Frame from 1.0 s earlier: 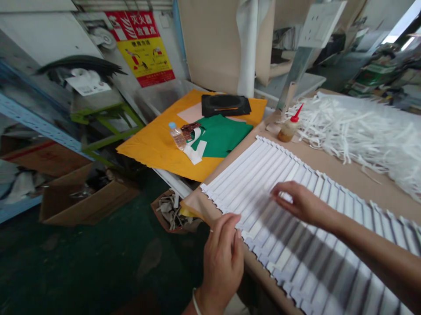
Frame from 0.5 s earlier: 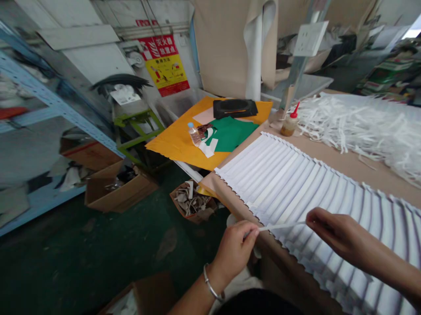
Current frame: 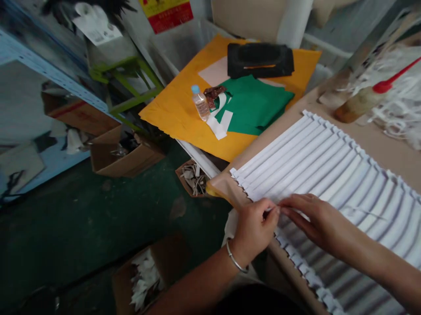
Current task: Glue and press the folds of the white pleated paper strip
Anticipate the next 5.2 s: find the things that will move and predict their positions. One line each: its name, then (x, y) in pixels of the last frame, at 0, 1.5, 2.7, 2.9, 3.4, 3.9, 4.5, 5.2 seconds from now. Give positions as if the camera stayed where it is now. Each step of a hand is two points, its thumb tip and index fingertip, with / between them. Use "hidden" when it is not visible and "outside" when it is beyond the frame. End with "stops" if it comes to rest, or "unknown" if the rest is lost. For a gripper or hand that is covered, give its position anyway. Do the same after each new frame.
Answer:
thin white paper strip: (339, 208) (265, 179) (280, 160) (286, 159) (289, 156) (290, 153) (281, 154) hidden
thin white paper strip: hidden hidden hidden hidden hidden hidden (379, 123) (352, 169)
left hand: (277, 211)/(278, 220) (250, 201)/(257, 188) (248, 199)/(255, 187) (247, 198)/(254, 186) (244, 199)/(253, 186) (244, 199)/(253, 186) (242, 190)/(246, 188) (367, 220)/(382, 218)
right hand: (286, 213)/(278, 211) (267, 178)/(269, 181) (298, 147)/(300, 151) (310, 140)/(311, 143) (320, 132)/(322, 133) (328, 127)/(329, 127) (386, 121)/(388, 124) (377, 227)/(363, 234)

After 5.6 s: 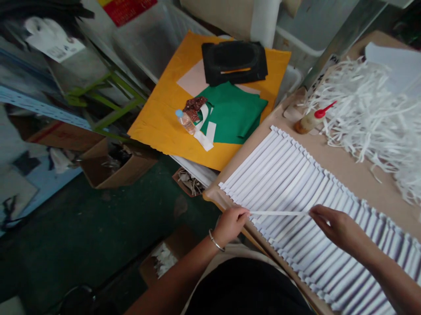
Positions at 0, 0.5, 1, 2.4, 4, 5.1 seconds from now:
thin white paper strip: (279, 213) (276, 208) (239, 190) (251, 170) (256, 162) (256, 165)
left hand: (249, 214)/(251, 221) (249, 214)/(250, 221) (231, 202)/(234, 203) (233, 202)/(235, 189) (231, 202)/(234, 190) (238, 201)/(243, 199)
right hand: (311, 217)/(310, 220) (257, 212)/(251, 208) (243, 189)/(245, 190) (263, 161)/(266, 162) (280, 139)/(282, 140) unknown

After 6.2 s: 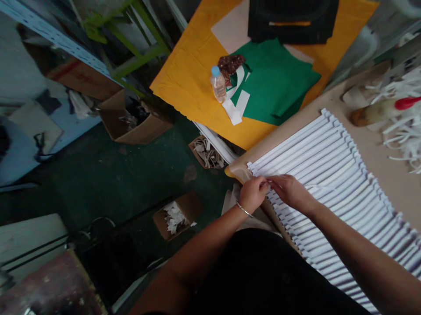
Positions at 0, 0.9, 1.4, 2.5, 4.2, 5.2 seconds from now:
thin white paper strip: (312, 186) (292, 186) (293, 183) (287, 145) (288, 145) hidden
left hand: (268, 184)/(268, 187) (255, 180)/(259, 173) (253, 178)/(257, 168) (252, 177)/(255, 168) (261, 177)/(262, 175) (260, 178)/(260, 182)
right hand: (273, 184)/(268, 182) (270, 161)/(270, 162) (273, 158)/(274, 160) (310, 133)/(312, 134) (365, 167)/(374, 164) (270, 173)/(272, 175)

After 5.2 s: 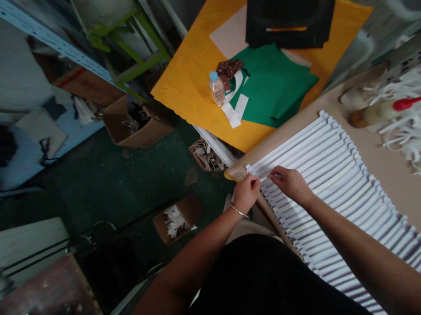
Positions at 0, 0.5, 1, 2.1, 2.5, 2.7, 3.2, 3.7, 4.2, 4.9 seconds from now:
thin white paper strip: (268, 177) (262, 161) (298, 169) (282, 143) stops
left hand: (259, 181)/(259, 185) (248, 180)/(252, 174) (250, 179)/(254, 167) (250, 181)/(252, 168) (249, 181)/(252, 168) (249, 181)/(251, 168) (249, 180)/(251, 168) (247, 179)/(250, 168) (251, 169)/(247, 166) (280, 190)/(273, 184)
right hand: (269, 176)/(271, 178) (265, 161)/(267, 161) (266, 160)/(267, 160) (292, 140)/(293, 141) (319, 123)/(321, 124) (319, 123)/(319, 124) (316, 122)/(317, 123) (331, 145)/(331, 149) (315, 227)/(313, 226) (345, 221)/(336, 217)

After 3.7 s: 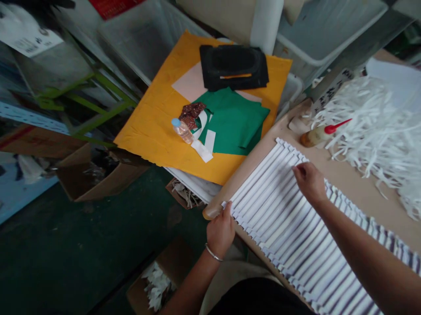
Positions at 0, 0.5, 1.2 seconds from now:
left hand: (228, 217)/(230, 203) (228, 209)/(225, 204) (260, 225)/(254, 218)
right hand: (294, 169)/(295, 171) (306, 255)/(304, 254) (330, 241)/(322, 238)

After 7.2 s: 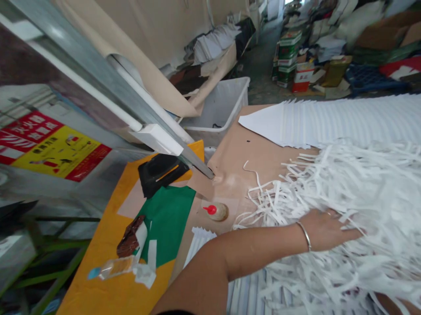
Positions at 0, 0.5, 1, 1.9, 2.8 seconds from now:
pile of loose white paper strips: (349, 219) (319, 204) (297, 193) (310, 195) (311, 198)

